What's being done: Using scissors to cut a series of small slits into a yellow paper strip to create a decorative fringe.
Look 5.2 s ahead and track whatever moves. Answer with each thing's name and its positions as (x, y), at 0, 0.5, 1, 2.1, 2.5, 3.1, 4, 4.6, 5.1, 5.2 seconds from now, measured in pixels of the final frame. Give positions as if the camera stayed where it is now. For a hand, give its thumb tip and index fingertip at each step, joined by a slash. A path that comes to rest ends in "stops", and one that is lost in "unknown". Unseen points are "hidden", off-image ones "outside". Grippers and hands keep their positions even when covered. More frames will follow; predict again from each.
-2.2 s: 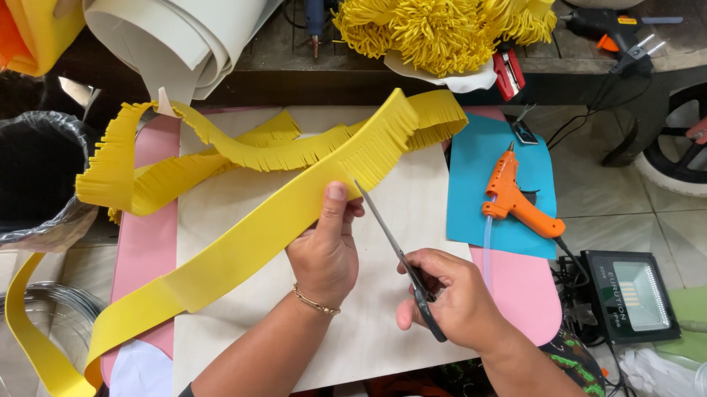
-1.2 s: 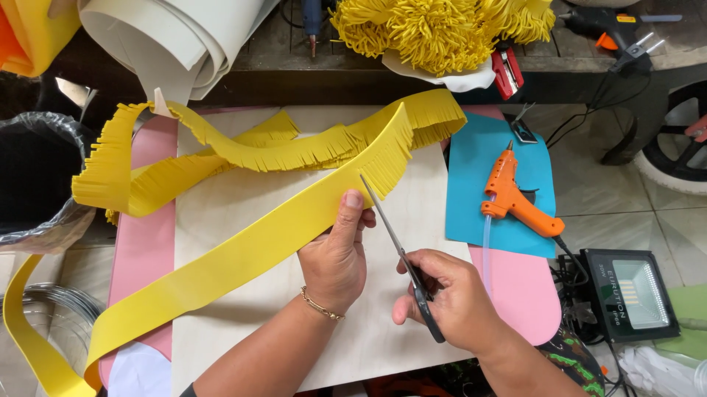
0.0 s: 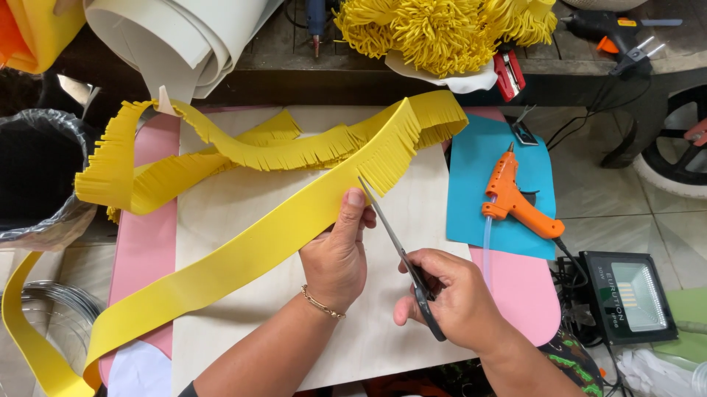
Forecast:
long yellow fringed strip: (326, 201) (329, 200) (324, 198) (326, 198) (308, 189) (321, 198) (326, 201) (326, 200) (314, 192) (308, 191)
left hand: (355, 193)/(356, 198) (358, 194)/(358, 197) (351, 192)/(348, 192) (352, 192)/(349, 192) (328, 184)/(322, 177) (344, 190)/(344, 178) (351, 194)/(350, 183) (350, 193)/(351, 184) (331, 185)/(327, 172) (329, 183)/(326, 170)
right hand: (387, 312)/(404, 278) (391, 306)/(414, 280) (384, 314)/(402, 275) (398, 299)/(412, 277) (403, 302)/(406, 277) (394, 314)/(406, 278) (396, 302)/(414, 282) (412, 296)/(411, 281) (390, 317)/(404, 276) (391, 318)/(403, 276)

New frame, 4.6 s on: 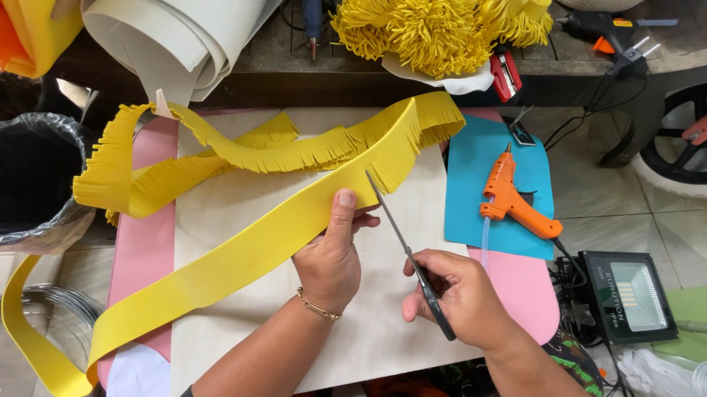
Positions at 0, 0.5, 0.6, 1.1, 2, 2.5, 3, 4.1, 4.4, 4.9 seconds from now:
long yellow fringed strip: (323, 202) (310, 193) (304, 192) (324, 203) (321, 205) (298, 192) (325, 203) (318, 199) (323, 202) (313, 197)
black-handled scissors: (409, 251) (400, 256) (399, 255) (405, 254) (401, 257) (394, 261) (403, 255) stops
left hand: (346, 194)/(348, 185) (328, 186)/(324, 173) (325, 184)/(323, 172) (348, 195)/(345, 185) (342, 196)/(342, 185) (317, 183)/(312, 172) (350, 194)/(349, 188) (342, 191)/(342, 188) (347, 193)/(350, 192) (331, 188)/(327, 179)
right hand: (410, 297)/(408, 281) (388, 318)/(402, 276) (388, 319)/(401, 277) (391, 310)/(404, 279) (401, 304)/(399, 285) (384, 324)/(397, 284) (399, 304)/(401, 282) (391, 313)/(402, 276) stops

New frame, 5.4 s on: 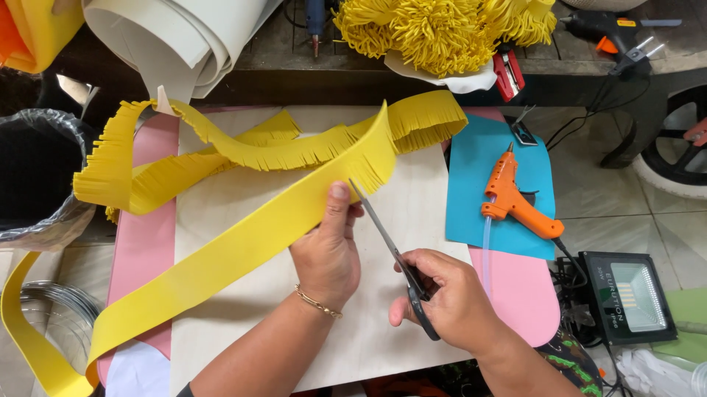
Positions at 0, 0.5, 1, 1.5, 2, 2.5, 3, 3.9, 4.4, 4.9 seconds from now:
left hand: (338, 188)/(328, 177) (356, 194)/(354, 193) (326, 180)/(319, 171) (347, 189)/(343, 186) (349, 190)/(346, 188) (343, 189)/(341, 183) (338, 187)/(331, 179) (349, 193)/(343, 184) (345, 189)/(340, 184) (355, 195)/(350, 188)
right hand: (383, 314)/(399, 277) (387, 307)/(407, 281) (384, 316)/(399, 279) (392, 308)/(402, 273) (387, 308)/(404, 279) (392, 305)/(404, 282) (386, 314)/(400, 274) (401, 300)/(406, 278) (382, 313)/(400, 275) (391, 309)/(404, 276)

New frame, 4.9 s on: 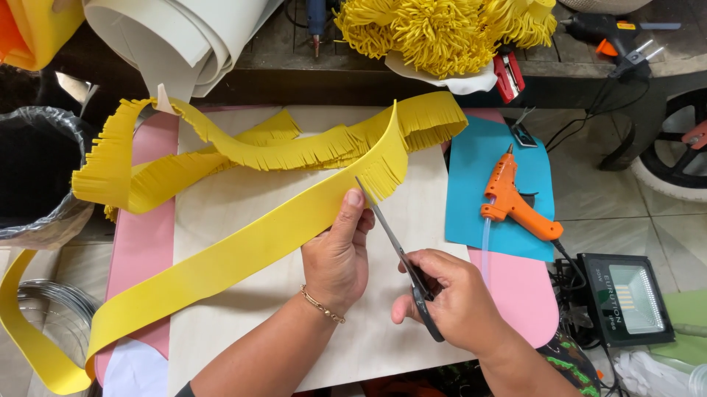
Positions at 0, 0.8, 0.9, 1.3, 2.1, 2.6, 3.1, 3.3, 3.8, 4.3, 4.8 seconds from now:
long yellow fringed strip: (327, 203) (322, 199) (322, 199) (323, 199) (323, 198) (325, 199) (327, 202) (311, 191) (327, 202) (325, 200) (321, 199)
left hand: (355, 196)/(350, 189) (347, 190)/(341, 185) (348, 191)/(342, 185) (350, 191)/(342, 183) (350, 192)/(347, 187) (351, 192)/(344, 181) (355, 196)/(349, 188) (333, 186)/(326, 174) (354, 195)/(350, 187) (350, 194)/(341, 184) (346, 192)/(341, 186)
right hand: (390, 310)/(403, 277) (384, 313)/(399, 279) (396, 308)/(400, 280) (399, 305)/(401, 278) (403, 302)/(406, 281) (390, 311)/(403, 277) (389, 305)/(407, 284) (393, 313)/(401, 280) (390, 311)/(404, 273) (401, 304)/(403, 280) (382, 317)/(399, 274)

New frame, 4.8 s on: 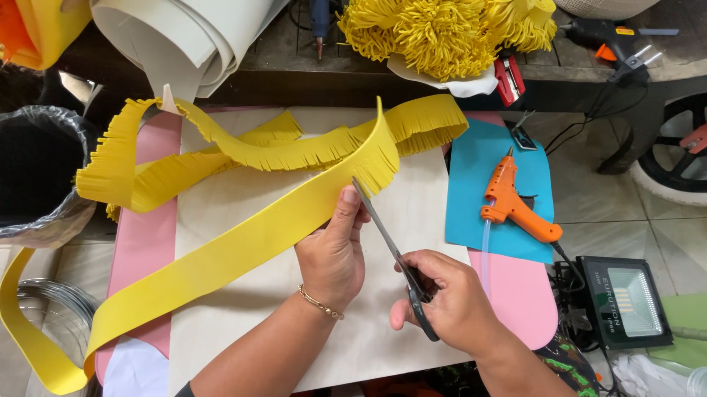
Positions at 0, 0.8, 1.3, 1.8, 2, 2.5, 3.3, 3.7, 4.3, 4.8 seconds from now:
left hand: (348, 193)/(343, 187) (351, 194)/(347, 186) (361, 198)/(361, 197) (343, 188)/(334, 179) (355, 194)/(352, 192) (361, 198)/(357, 196) (357, 195)/(350, 191) (363, 197)/(357, 190) (343, 190)/(339, 182) (345, 192)/(346, 187)
right hand: (383, 317)/(400, 275) (386, 318)/(402, 276) (387, 309)/(407, 280) (385, 315)/(400, 275) (383, 314)/(402, 273) (386, 309)/(406, 276) (385, 311)/(402, 271) (390, 304)/(411, 278) (389, 311)/(400, 273) (387, 314)/(403, 270)

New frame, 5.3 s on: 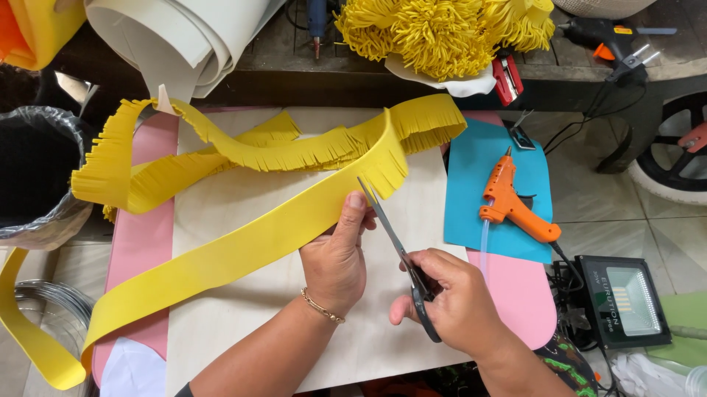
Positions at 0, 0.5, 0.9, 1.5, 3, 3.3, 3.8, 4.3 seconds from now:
long yellow fringed strip: (327, 204) (325, 202) (311, 194) (327, 203) (329, 202) (304, 192) (301, 190) (326, 199)
left hand: (356, 196)/(359, 199) (350, 195)/(346, 190) (333, 189)/(330, 179) (354, 197)/(355, 196) (356, 195)/(351, 190) (327, 183)/(319, 172) (324, 182)/(317, 175) (353, 193)/(352, 199)
right hand: (385, 311)/(404, 275) (391, 305)/(406, 283) (389, 313)/(402, 273) (386, 312)/(406, 275) (386, 303)/(410, 280) (392, 312)/(401, 277) (386, 320)/(399, 279) (401, 313)/(401, 276)

